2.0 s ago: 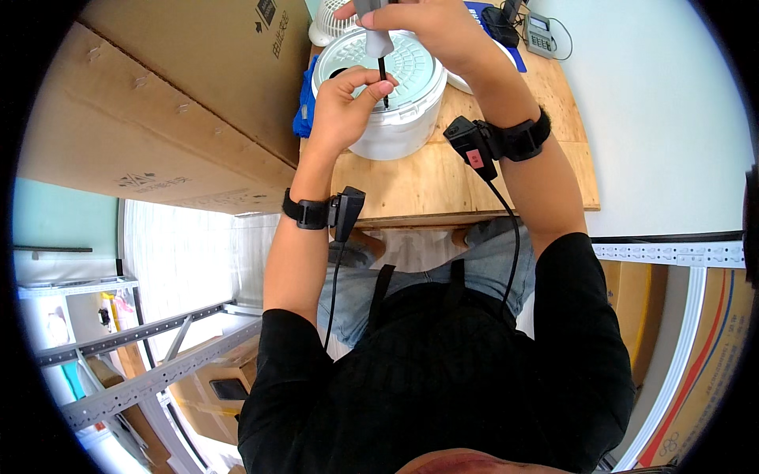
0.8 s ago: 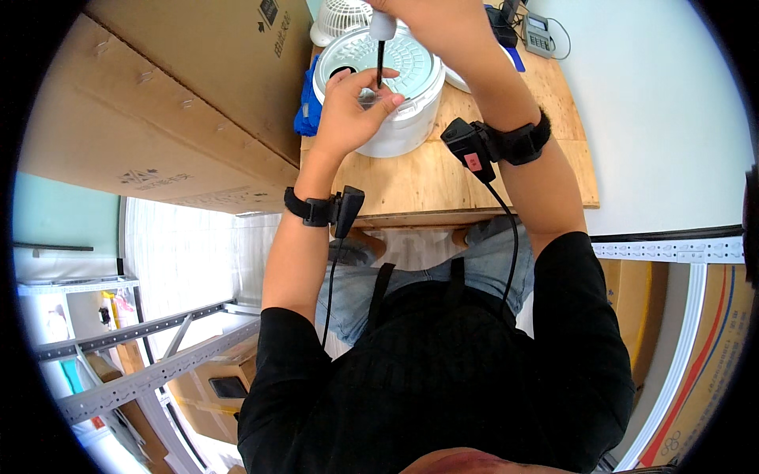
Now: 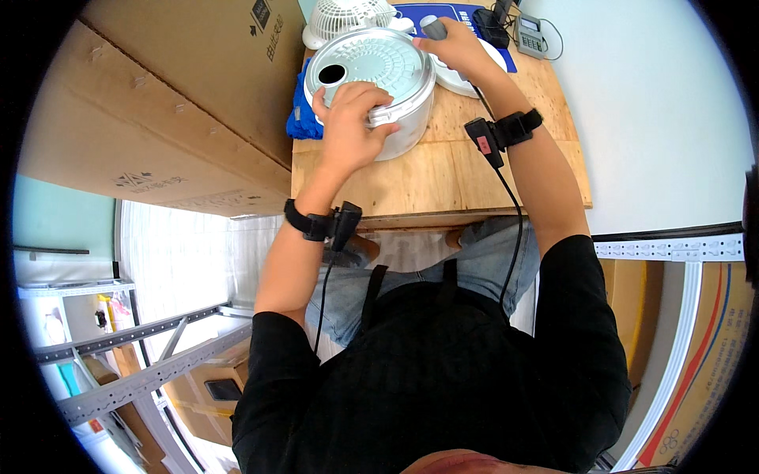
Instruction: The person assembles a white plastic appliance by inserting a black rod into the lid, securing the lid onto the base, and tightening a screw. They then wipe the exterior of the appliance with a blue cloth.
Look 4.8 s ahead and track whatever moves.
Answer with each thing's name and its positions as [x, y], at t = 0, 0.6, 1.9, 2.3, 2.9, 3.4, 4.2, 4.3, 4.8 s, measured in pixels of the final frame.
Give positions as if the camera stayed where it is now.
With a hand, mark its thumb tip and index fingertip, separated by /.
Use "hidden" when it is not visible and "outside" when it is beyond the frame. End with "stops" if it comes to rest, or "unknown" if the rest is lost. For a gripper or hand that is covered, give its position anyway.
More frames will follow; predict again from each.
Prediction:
grey-handled screwdriver: [446, 50] [426, 54] [506, 87] [512, 91] [452, 46] [381, 46] [380, 38] stops
left hand: [393, 128]/[388, 104] [344, 130]/[348, 105] [460, 141]/[454, 130] [459, 133]/[455, 129] [413, 134]/[410, 120] [370, 129]/[363, 107] [373, 118]/[372, 97] [372, 112]/[372, 94] [377, 100]/[376, 84]
right hand: [408, 41]/[423, 33] [413, 73]/[418, 60] [494, 61]/[504, 60] [502, 67]/[508, 64] outside outside outside outside outside

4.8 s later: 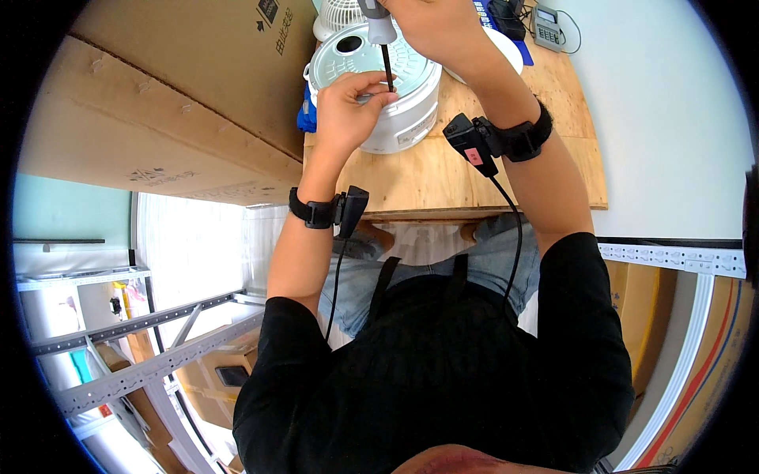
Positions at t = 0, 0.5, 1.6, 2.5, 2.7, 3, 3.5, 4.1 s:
grey-handled screwdriver: [382, 28] [378, 37] [393, 18] [385, 32] [388, 33] [387, 33] [385, 35] [380, 39]
left hand: [386, 95]/[385, 78] [387, 97]/[386, 83] [372, 90]/[365, 67] [397, 100]/[395, 75] [397, 101]/[396, 77] [388, 91]/[391, 75] [387, 92]/[389, 78] [394, 81]/[391, 75]

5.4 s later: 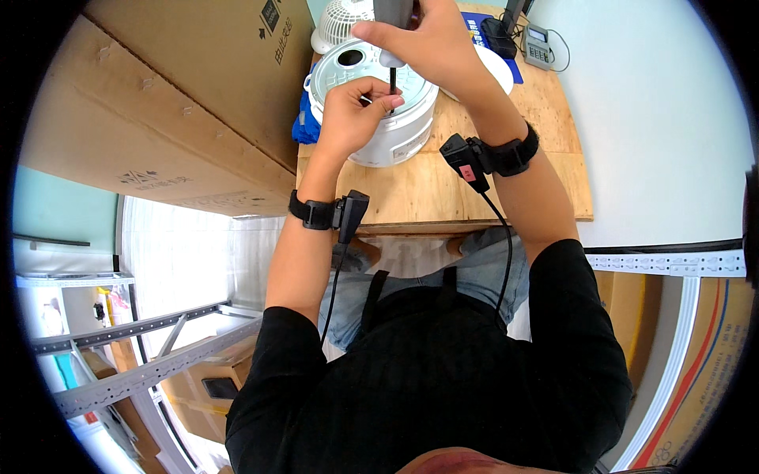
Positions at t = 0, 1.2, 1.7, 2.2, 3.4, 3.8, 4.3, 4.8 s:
grey-handled screwdriver: [393, 51] [395, 55] [393, 49] [472, 60] [433, 60] [435, 60] [496, 82] [447, 88]
left hand: [393, 98]/[396, 93] [401, 98]/[393, 103] [407, 108]/[399, 97] [398, 116]/[398, 112] [436, 156]/[425, 141] [437, 147]/[428, 134] [449, 151]/[448, 148] [406, 165]/[405, 153]
right hand: [364, 23]/outside [366, 34]/outside [377, 20]/outside [437, 46]/[450, 42] [412, 64]/[428, 62] [411, 65]/[425, 61] [473, 59]/[472, 62] [470, 40]/[444, 33]

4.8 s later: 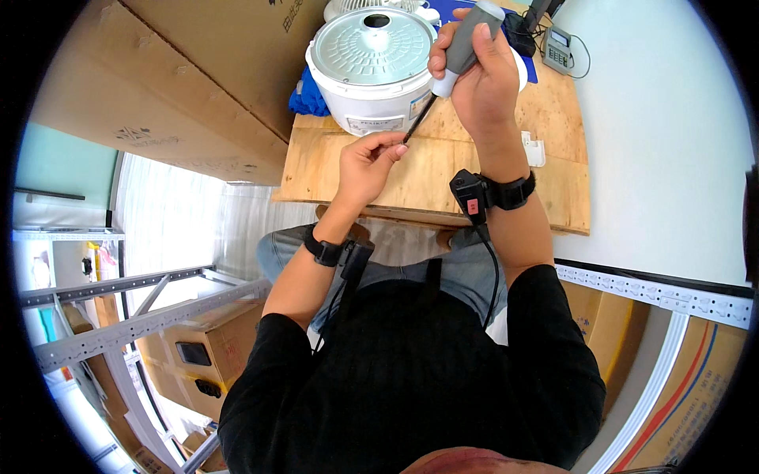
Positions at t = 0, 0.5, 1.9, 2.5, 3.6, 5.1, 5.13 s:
grey-handled screwdriver: [451, 71] [459, 62] [424, 8] [429, 9] stops
left hand: [400, 148]/[402, 136] [393, 134]/[396, 120] [410, 73]/[410, 54] [405, 67]/[415, 53] [419, 65]/[418, 61] [421, 65]/[411, 66] [421, 65]/[412, 67]
right hand: [481, 23]/[456, 14] [507, 19]/[478, 4] outside outside outside outside outside

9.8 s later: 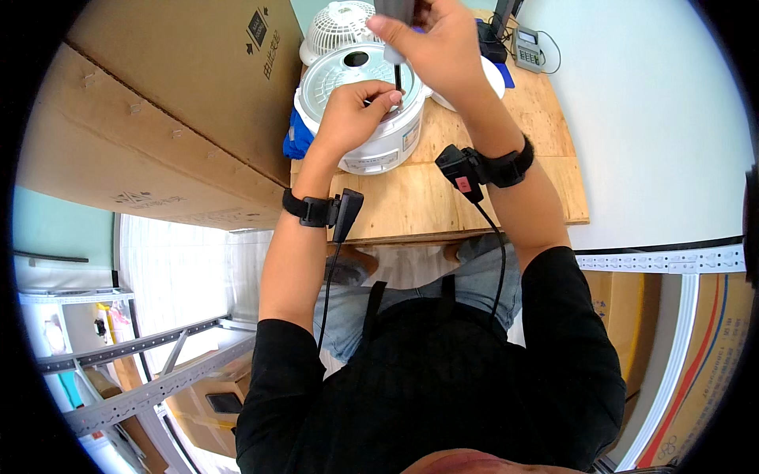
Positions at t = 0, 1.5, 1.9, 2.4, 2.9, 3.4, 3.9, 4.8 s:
grey-handled screwdriver: [395, 47] [458, 170] stops
white rice cooker body: [362, 107] [362, 107] [362, 107] [367, 107] [385, 110] [384, 106] [391, 104] [391, 104]
round white plastic lid: [467, 81] [467, 81] [467, 81] [467, 81] [467, 81] [467, 81] [463, 82] [441, 40]
left hand: [395, 99]/[400, 95] [424, 193]/[423, 177] [299, 152]/[296, 142] [341, 113]/[307, 100] [356, 110]/[320, 98] [357, 110]/[321, 95] [399, 140]/[400, 132] [363, 124]/[352, 101]
right hand: [375, 16]/outside [448, 186]/[439, 168] [450, 166]/[448, 141] [410, 83]/[429, 70] [418, 114]/[449, 105] [458, 98]/[470, 97] [454, 88]/[475, 83] [464, 35]/[461, 22]

